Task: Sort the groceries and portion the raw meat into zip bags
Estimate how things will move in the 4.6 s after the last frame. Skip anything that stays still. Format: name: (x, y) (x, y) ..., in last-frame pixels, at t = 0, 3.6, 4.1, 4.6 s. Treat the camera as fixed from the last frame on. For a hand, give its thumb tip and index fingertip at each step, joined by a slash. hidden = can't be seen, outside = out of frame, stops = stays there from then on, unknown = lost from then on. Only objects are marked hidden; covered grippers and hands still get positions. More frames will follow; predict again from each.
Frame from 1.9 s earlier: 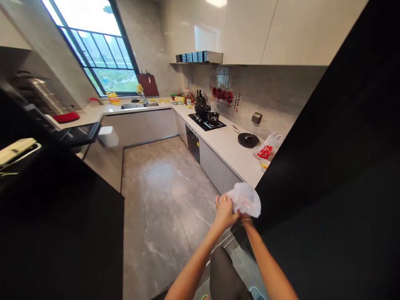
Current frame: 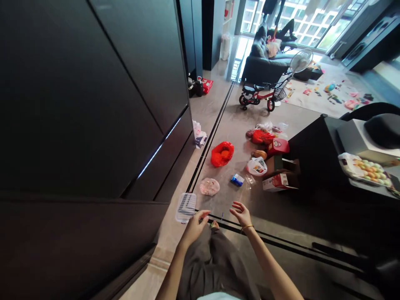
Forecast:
left hand: (208, 215)/(211, 211) (221, 147)/(223, 147) (223, 149)/(223, 150) (218, 147)/(221, 147)

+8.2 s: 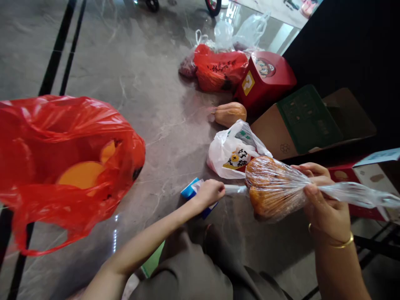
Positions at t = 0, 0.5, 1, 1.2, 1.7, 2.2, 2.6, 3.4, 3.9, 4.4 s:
brown meat in thin clear bag: (275, 188) (226, 180) (177, 171) (174, 170) (174, 164) (39, 178) (88, 161) (93, 160) (93, 160) (88, 163)
clear zip bag: (236, 196) (109, 179) (72, 187) (110, 193) (131, 176) (133, 181) (134, 185) (153, 175) (142, 188) (131, 191)
left hand: (223, 190)/(225, 193) (125, 181)/(129, 180) (100, 186)/(108, 192) (130, 189)/(135, 190) (146, 186)/(149, 187) (160, 189)/(163, 189) (155, 189)/(158, 190) (149, 186)/(151, 193) (145, 195)/(145, 178) (151, 196)/(148, 176)

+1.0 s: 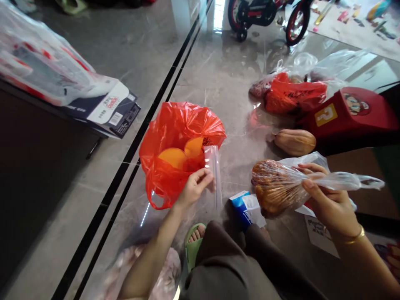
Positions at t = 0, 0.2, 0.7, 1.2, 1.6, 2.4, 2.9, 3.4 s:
brown meat in thin clear bag: (278, 187) (268, 184) (248, 174) (198, 161) (186, 149) (189, 150) (189, 150) (185, 151)
clear zip bag: (212, 173) (216, 183) (214, 172) (211, 176) (209, 179) (230, 177) (225, 186) (210, 184)
left hand: (214, 176)/(213, 182) (219, 184)/(219, 186) (216, 183)/(217, 185) (221, 189)/(223, 190) (219, 188)/(220, 190) (219, 184)/(220, 191) (217, 191)/(219, 177) (215, 193)/(217, 175)
right hand: (304, 181)/(299, 182) (290, 182)/(287, 185) (259, 174)/(257, 175) (209, 133)/(209, 141) (192, 144)/(195, 150) (241, 177)/(241, 184) (230, 178)/(233, 180) (188, 148)/(188, 147)

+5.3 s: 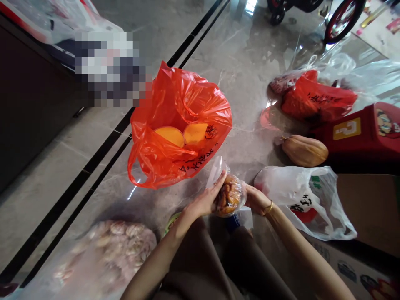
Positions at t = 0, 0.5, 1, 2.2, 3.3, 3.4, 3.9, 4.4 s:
brown meat in thin clear bag: (229, 195) (242, 200) (233, 200) (228, 185) (220, 171) stops
clear zip bag: (224, 185) (237, 191) (225, 191) (229, 178) (220, 168) stops
empty clear plastic bag: hidden hidden hidden hidden (197, 192) (196, 192) (203, 192) (205, 195)
left hand: (219, 203)/(226, 172) (217, 200)/(239, 174) (212, 198)/(222, 171) (226, 200)/(227, 172) (194, 177)/(191, 176) (193, 175)/(191, 173) (200, 182)/(200, 185) (210, 194)/(207, 193)

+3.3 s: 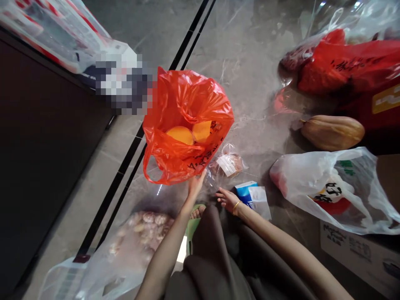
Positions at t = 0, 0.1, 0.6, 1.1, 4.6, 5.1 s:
empty clear plastic bag: (211, 185) (209, 185) (216, 185) (218, 188) hidden hidden
white printed shopping bag: (331, 190) (331, 190) (331, 190) (331, 190) (331, 190) (315, 165)
left hand: (206, 171)/(203, 171) (205, 169)/(203, 168) (212, 176)/(212, 179) (223, 187)/(220, 186) unknown

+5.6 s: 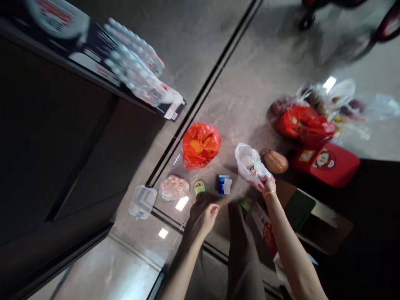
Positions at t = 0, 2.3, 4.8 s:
left hand: (218, 208)/(219, 208) (178, 164)/(179, 160) outside
right hand: (264, 174)/(264, 173) (187, 150)/(195, 151) unknown

